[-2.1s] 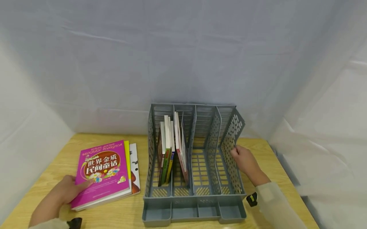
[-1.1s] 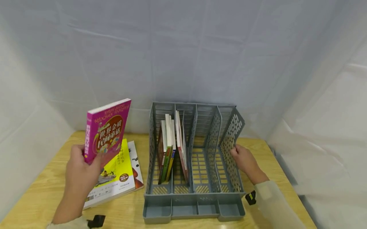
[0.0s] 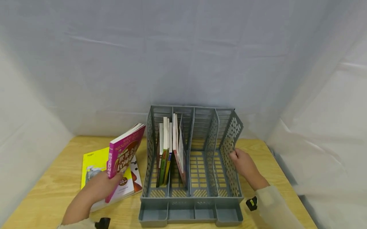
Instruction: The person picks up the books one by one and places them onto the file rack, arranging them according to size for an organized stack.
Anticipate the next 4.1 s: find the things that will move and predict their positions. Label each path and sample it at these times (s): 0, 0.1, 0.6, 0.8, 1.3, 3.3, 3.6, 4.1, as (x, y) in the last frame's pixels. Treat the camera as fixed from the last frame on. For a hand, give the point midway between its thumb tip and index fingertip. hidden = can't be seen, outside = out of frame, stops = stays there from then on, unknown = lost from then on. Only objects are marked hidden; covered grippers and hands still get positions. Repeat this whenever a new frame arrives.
magenta book: (124, 159) (122, 159) (119, 156) (121, 157) (121, 158) (201, 152) (198, 141) (186, 144)
left hand: (120, 167) (119, 167) (117, 165) (119, 165) (121, 166) (200, 160) (196, 154) (182, 151)

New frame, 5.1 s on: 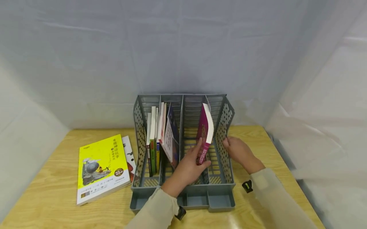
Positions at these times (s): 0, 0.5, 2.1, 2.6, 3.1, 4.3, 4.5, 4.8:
magenta book: (205, 133) (200, 133) (199, 139) stops
left hand: (200, 146) (193, 142) (148, 148) (138, 152) (137, 153) (88, 163) (94, 168) (93, 168)

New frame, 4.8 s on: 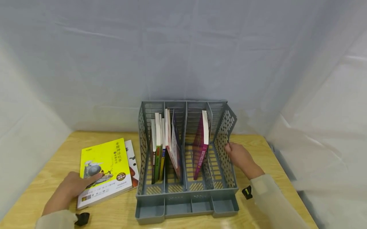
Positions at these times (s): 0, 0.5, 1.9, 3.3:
yellow book: (104, 171) (105, 166) (107, 145) (87, 148)
left hand: (92, 176) (90, 168) (109, 155) (94, 152)

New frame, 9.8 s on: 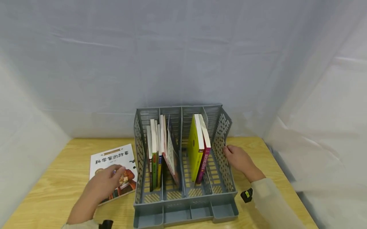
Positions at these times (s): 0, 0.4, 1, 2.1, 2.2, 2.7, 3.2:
white illustrated book: (112, 170) (112, 170) (115, 172) (112, 143) (117, 148) (107, 172) (108, 142)
left hand: (123, 166) (97, 185) (98, 177) (100, 159) (104, 163) (114, 174) (107, 154)

